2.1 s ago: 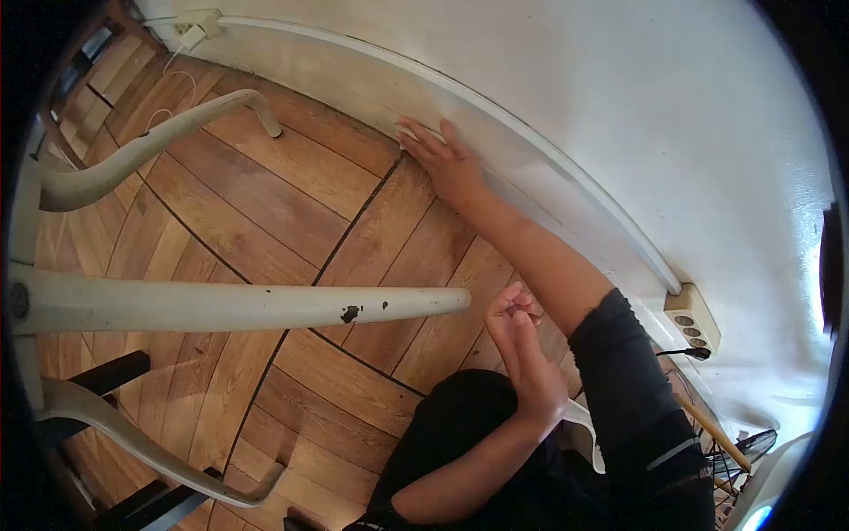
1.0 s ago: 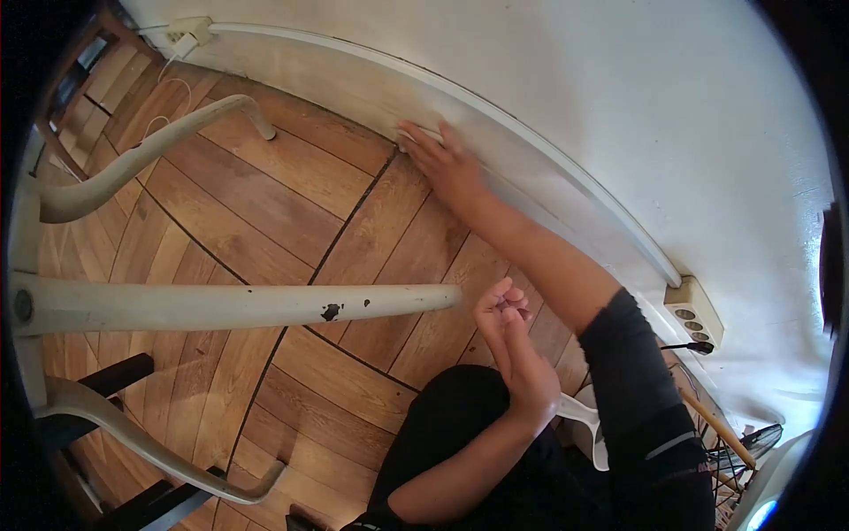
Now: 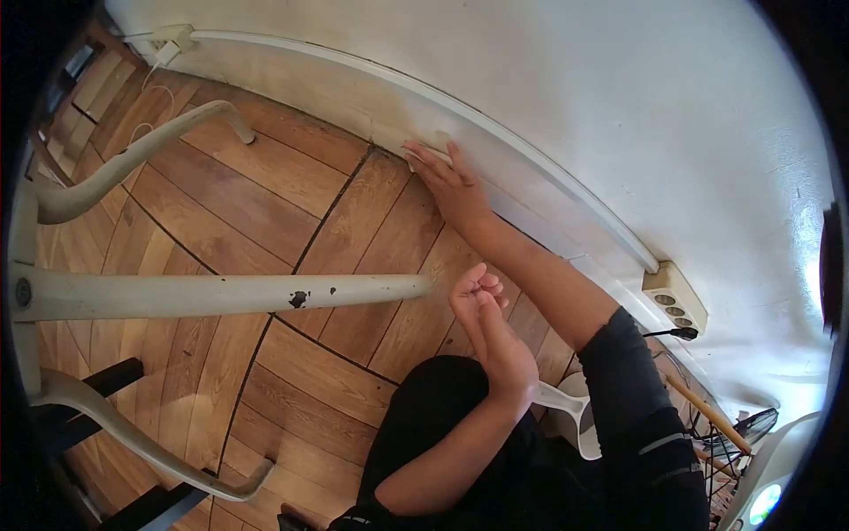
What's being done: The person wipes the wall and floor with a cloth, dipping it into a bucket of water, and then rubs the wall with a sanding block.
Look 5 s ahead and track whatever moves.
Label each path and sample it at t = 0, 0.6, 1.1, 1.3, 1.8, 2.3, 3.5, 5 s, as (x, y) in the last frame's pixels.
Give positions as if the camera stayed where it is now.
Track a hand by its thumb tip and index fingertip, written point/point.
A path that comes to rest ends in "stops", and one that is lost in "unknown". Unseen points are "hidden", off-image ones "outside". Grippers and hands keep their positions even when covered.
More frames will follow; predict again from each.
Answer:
grey-white sanding block: (414, 159) (559, 247) (412, 152) (494, 207) (460, 186) (537, 233) (548, 238) (559, 308)
right hand: (440, 181)/(415, 154) (583, 266)/(559, 242) (437, 169)/(409, 142) (517, 230)/(490, 202) (482, 203)/(452, 177) (558, 257)/(533, 234) (549, 264)/(540, 236) (668, 419)/(659, 412)

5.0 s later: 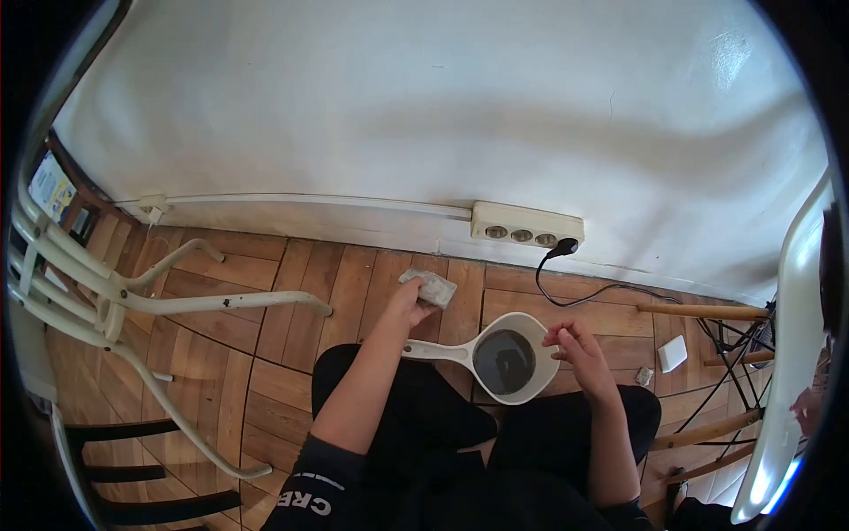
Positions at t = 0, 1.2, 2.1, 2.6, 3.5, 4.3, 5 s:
grey-white sanding block: (428, 287) (474, 257) (459, 251) (495, 258) (471, 257) (435, 250) (428, 267)
white plastic water dipper with handle: (511, 358) (511, 358) (511, 358) (511, 358) (511, 358) (511, 358) (530, 361)
left hand: (425, 276)/(426, 271) (434, 243)/(473, 240) (421, 239)/(452, 235) (472, 239)/(497, 233) (446, 243)/(470, 233) (416, 236)/(424, 245) (406, 259)/(412, 259)
right hand: (562, 329)/(552, 328) (575, 333)/(562, 334) stops

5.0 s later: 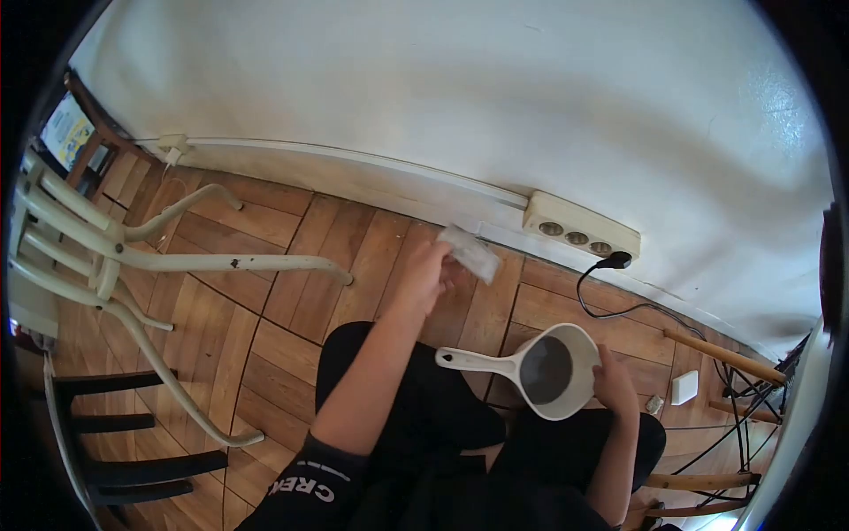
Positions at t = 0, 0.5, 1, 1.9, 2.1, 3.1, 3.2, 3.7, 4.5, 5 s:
grey-white sanding block: (470, 252) (489, 291) (452, 268) (516, 284) (478, 272) (458, 249) (459, 249) (542, 269) (530, 267) (563, 276)
white plastic water dipper with handle: (554, 370) (593, 369) (594, 367) (595, 364) (605, 367) (621, 362) stops
left hand: (447, 240)/(453, 240) (467, 282)/(473, 284) (433, 265)/(438, 263) (532, 361)/(541, 346) (544, 372)/(552, 359) (533, 314)/(529, 300) (526, 310)/(521, 298) (527, 318)/(522, 307) stops
right hand: (595, 366)/(595, 347) (636, 345)/(643, 326) (466, 296)/(459, 293) (492, 291)/(507, 277) (449, 285)/(469, 260) (447, 262)/(454, 242) (447, 261)/(452, 241) (517, 271)/(528, 255) (505, 271)/(520, 253) (528, 273)/(550, 263)

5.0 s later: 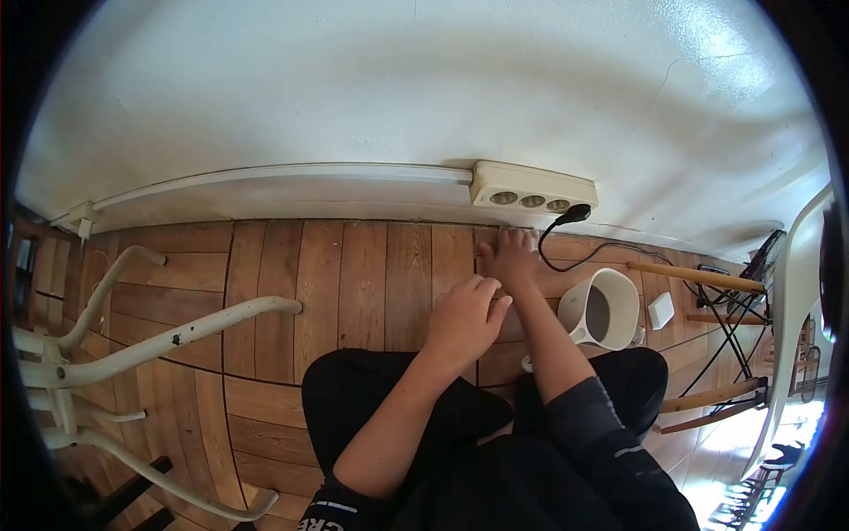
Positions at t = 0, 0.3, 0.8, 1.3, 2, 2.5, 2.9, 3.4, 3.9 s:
grey-white sanding block: (517, 239) (486, 240) (476, 237) (461, 250) (511, 244) (499, 228) (498, 226) (468, 223) (505, 229)
left hand: (504, 297)/(495, 287) (507, 296)/(498, 289) (513, 299)/(503, 290) (515, 294)/(506, 283) (510, 292)/(501, 284) (512, 293)/(505, 286) (511, 292)/(502, 284) (511, 283)/(503, 278) (518, 286)/(512, 281)
right hand: (482, 245)/(500, 228) (465, 251)/(480, 231) (461, 251)/(469, 226) (446, 265)/(445, 247) (520, 231)/(517, 229) (504, 217)/(507, 218) (500, 212)/(500, 211) (477, 211)/(475, 208) (511, 216)/(511, 218)

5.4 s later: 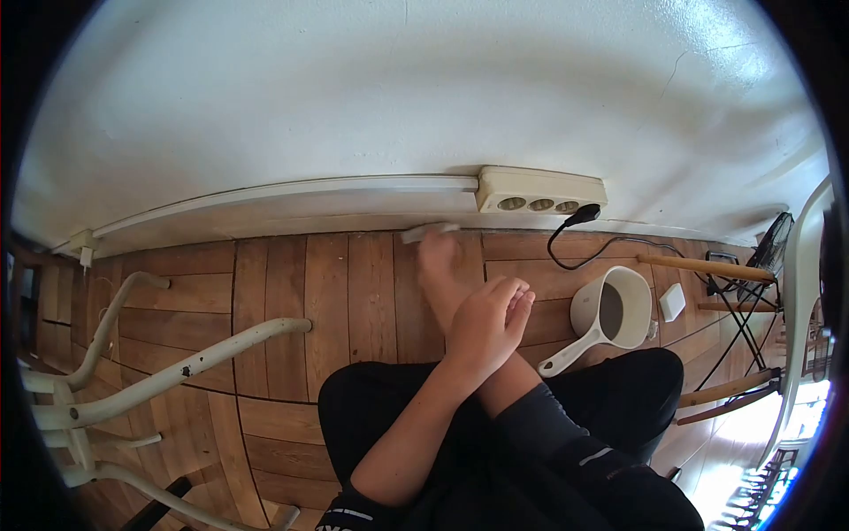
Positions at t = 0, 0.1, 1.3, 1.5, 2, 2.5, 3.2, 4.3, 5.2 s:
grey-white sanding block: (428, 232) (410, 232) (525, 229) (502, 226) (448, 225) (512, 227) (515, 227) (291, 249) (309, 260)
left hand: (531, 294)/(524, 288) (526, 294)/(519, 288) (528, 295)/(522, 289) (535, 294)/(530, 287) (522, 293)/(517, 287) (531, 296)/(527, 288) (530, 295)/(526, 287) (399, 270)/(399, 262) (418, 275)/(416, 268)
right hand: (435, 223)/(428, 227) (418, 219)/(412, 220) (524, 210)/(522, 213) (509, 214)/(502, 217) (446, 221)/(447, 219) (497, 234)/(504, 231) (511, 232)/(517, 229) (293, 263)/(292, 233) (310, 274)/(305, 248)

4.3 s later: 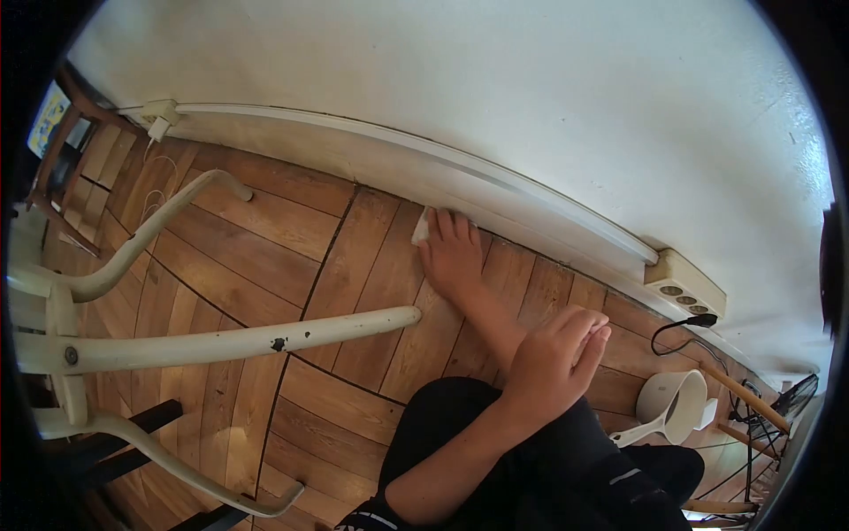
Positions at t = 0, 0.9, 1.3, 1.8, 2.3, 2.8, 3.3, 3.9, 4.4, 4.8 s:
grey-white sanding block: (430, 226) (447, 247) (499, 258) (481, 255) (549, 278) (473, 253) (559, 281) (470, 242) (585, 293) (511, 269)
left hand: (605, 329)/(601, 318) (616, 340)/(613, 330) (618, 344)/(615, 332) (624, 347)/(622, 336) (622, 349)/(620, 337) (626, 349)/(623, 339) (630, 357)/(626, 348) (625, 351)/(621, 340) (632, 357)/(627, 347) (636, 358)/(631, 348)
right hand: (426, 242)/(437, 210) (443, 262)/(448, 232) (494, 270)/(502, 239) (475, 265)/(486, 235) (544, 288)/(554, 260) (463, 265)/(471, 237) (550, 291)/(560, 265) (461, 254)/(473, 225) (570, 302)/(585, 280) (517, 284)/(505, 261)

